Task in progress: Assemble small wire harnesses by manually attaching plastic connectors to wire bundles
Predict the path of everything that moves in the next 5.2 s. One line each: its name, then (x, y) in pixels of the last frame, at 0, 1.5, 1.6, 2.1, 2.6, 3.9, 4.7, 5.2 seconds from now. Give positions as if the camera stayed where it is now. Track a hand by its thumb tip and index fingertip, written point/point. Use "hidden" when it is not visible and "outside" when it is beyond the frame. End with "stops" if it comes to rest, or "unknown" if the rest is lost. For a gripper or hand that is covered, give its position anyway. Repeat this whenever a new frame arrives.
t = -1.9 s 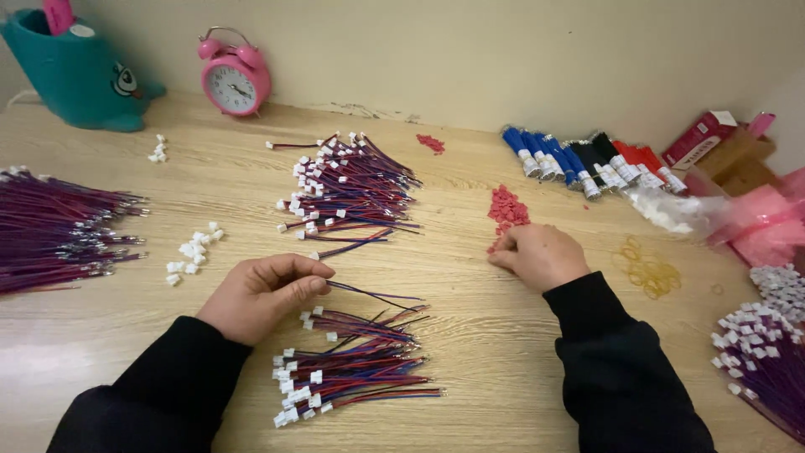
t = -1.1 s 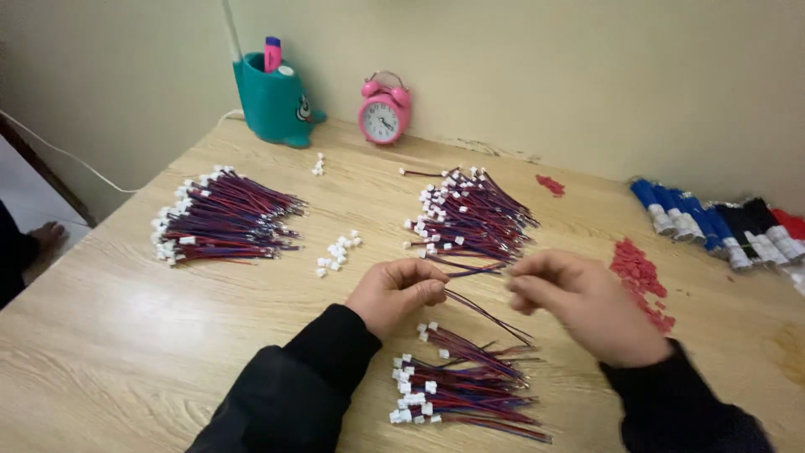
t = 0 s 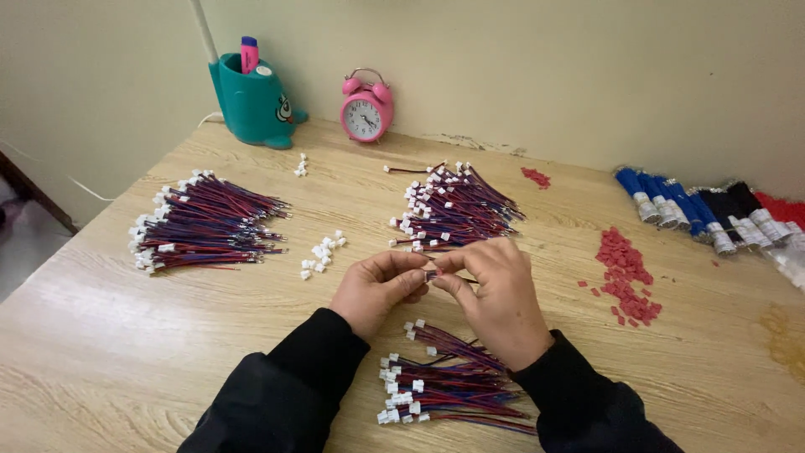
left hand: (422, 276)/(424, 259) (423, 275)/(421, 250) (422, 276)/(420, 250) (425, 279)/(425, 252) (424, 284)/(423, 253) (417, 271)/(414, 246) (423, 316)/(431, 306) (420, 286)/(429, 285)
right hand: (433, 278)/(434, 268) (423, 284)/(423, 270) (423, 284)/(425, 270) (424, 284)/(423, 273) (432, 290)/(425, 285) (435, 323)/(448, 309) (507, 299)/(506, 297) (579, 288)/(585, 286)

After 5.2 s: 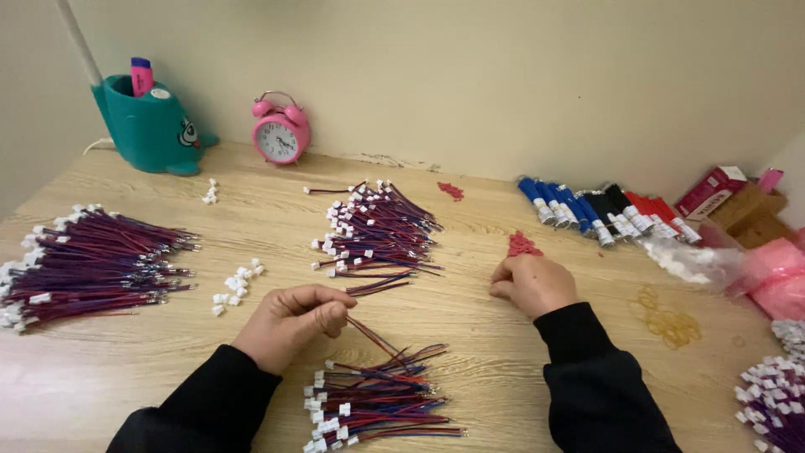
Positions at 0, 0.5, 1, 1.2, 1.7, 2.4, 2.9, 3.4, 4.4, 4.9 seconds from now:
red and blue wire harness with white connector: (375, 338) (387, 293) (345, 297) (346, 294) (368, 299) stops
left hand: (341, 308)/(350, 305) (337, 295)/(344, 283) (339, 295)/(343, 282) (338, 295)/(340, 281) (339, 297)/(338, 274) (337, 297)/(331, 268) (346, 308)/(344, 271) (343, 302)/(338, 264) (345, 305)/(340, 273) (348, 305)/(347, 274)
right hand: (493, 290)/(497, 288) (487, 256)/(488, 258) (346, 307)/(335, 285) (342, 301)/(335, 283) (335, 304)/(333, 292) (334, 299)/(328, 289) (342, 307)/(340, 298) (343, 304)/(340, 298) (346, 308)/(339, 303) (345, 310)/(341, 306)

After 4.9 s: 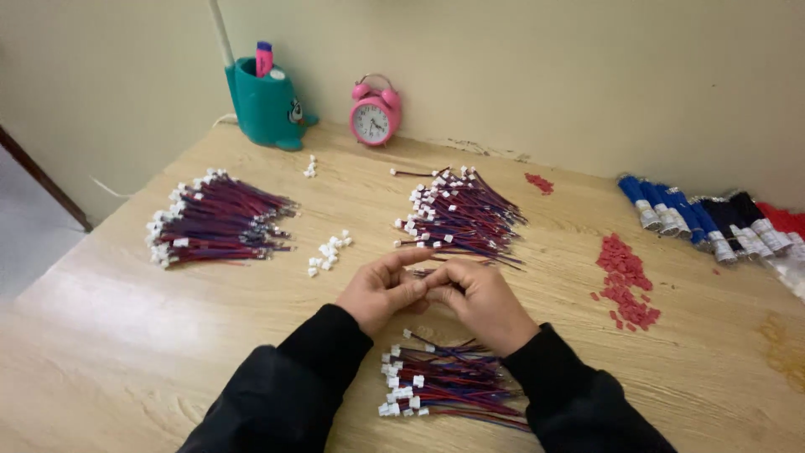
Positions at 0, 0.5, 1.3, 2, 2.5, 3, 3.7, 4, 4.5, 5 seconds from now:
red and blue wire harness with white connector: hidden hidden (429, 326) (434, 317) (459, 312) (440, 283) (434, 282) (446, 285) stops
small red plastic clip: hidden hidden hidden hidden hidden (446, 283) (428, 284) (420, 285) stops
left hand: (426, 285)/(427, 256) (422, 280)/(423, 249) (428, 311)/(440, 292) (404, 286)/(411, 272) (416, 293)/(425, 275) (424, 285)/(421, 269) (419, 282)/(416, 257) stops
right hand: (426, 289)/(422, 285) (429, 282)/(421, 281) (430, 321)/(437, 317) (584, 293)/(581, 288) (593, 290)/(598, 296) (452, 292)/(446, 283) (424, 293)/(419, 275) (417, 293)/(416, 279) (416, 297)/(413, 285) (416, 293)/(419, 280)

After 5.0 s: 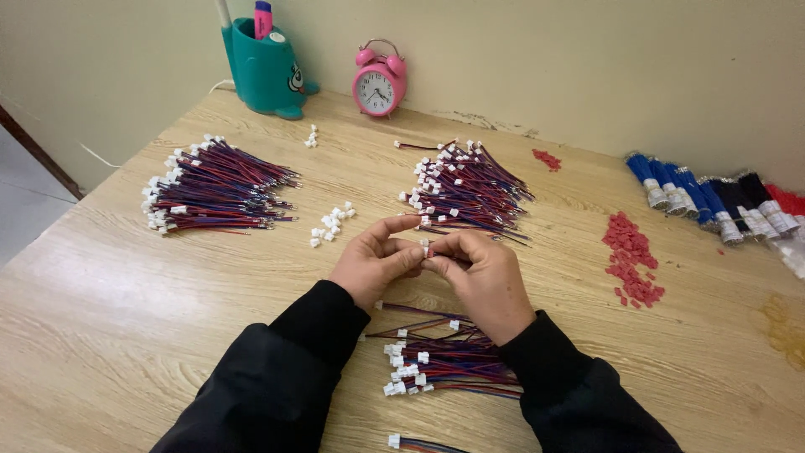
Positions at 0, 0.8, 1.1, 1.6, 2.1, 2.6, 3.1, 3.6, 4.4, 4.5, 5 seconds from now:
red and blue wire harness with white connector: (421, 311) (421, 311) (421, 311) (421, 311) (421, 311) (412, 308) (455, 268) (463, 273) (452, 264) (432, 257) (429, 248)
left hand: (422, 252)/(418, 223) (426, 251)/(420, 220) (425, 251)/(420, 218) (429, 262)/(427, 218) (436, 268)/(435, 224) (415, 251)/(416, 219) (417, 263)/(423, 259) (420, 271)/(424, 253) (416, 256)/(419, 244) (414, 254)/(416, 239) (410, 245)/(411, 236)
right hand: (424, 261)/(427, 248) (424, 260)/(427, 249) (425, 257)/(426, 249) (427, 258)/(424, 249) (429, 263)/(430, 256) (420, 310)/(431, 302) (470, 272)/(470, 271) (615, 289)/(625, 288) (481, 259)/(473, 246) (441, 262)/(430, 245) (430, 259)/(426, 241)

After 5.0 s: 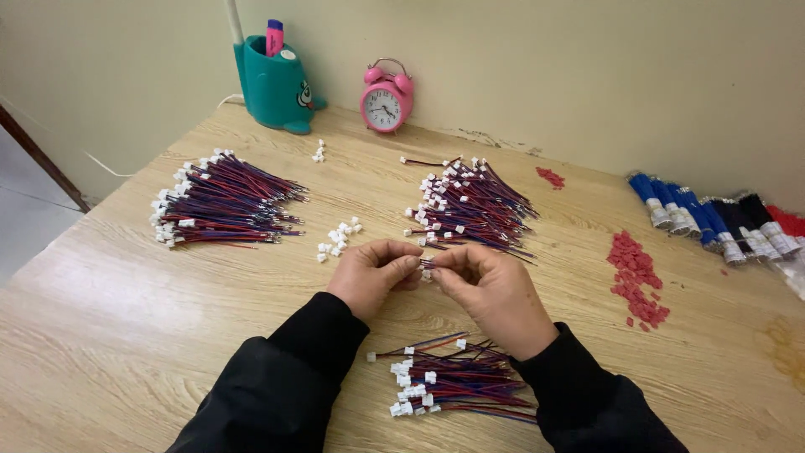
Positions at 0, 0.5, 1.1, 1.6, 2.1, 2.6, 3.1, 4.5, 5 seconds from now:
red and blue wire harness with white connector: (435, 266) (437, 268) (454, 273) stops
left hand: (415, 261)/(416, 252) (420, 263)/(419, 248) (426, 266)/(424, 249) (427, 270)/(424, 240) (427, 271)/(425, 238) (436, 278)/(436, 239) (431, 273)/(427, 234) (439, 277)/(438, 237) (431, 273)/(429, 234)

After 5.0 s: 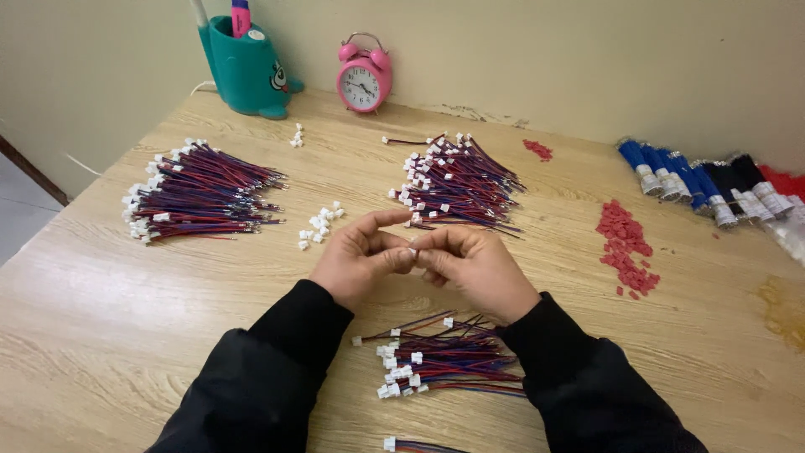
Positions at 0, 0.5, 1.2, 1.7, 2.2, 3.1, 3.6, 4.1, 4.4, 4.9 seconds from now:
red and blue wire harness with white connector: (404, 327) (396, 331) (426, 254) (442, 260) (446, 264) (419, 247) (424, 248) (439, 252) stops
small red plastic clip: hidden hidden hidden hidden (622, 273) (417, 245) stops
left hand: (414, 255)/(411, 214) (397, 240)/(393, 219) (396, 250)/(405, 244) (399, 252)/(415, 242) (402, 254)/(414, 247) (403, 243)/(406, 235) (404, 242)/(406, 236) (408, 249)/(406, 236) (407, 249)/(404, 232) (407, 248)/(402, 226)
right hand: (421, 256)/(417, 247) (407, 327)/(415, 316) (436, 265)/(438, 252) (619, 285)/(627, 296) (621, 279)/(624, 286) (417, 255)/(413, 236) (413, 259)/(407, 240) (417, 255)/(408, 245) (415, 254)/(410, 239) (411, 251)/(407, 241)

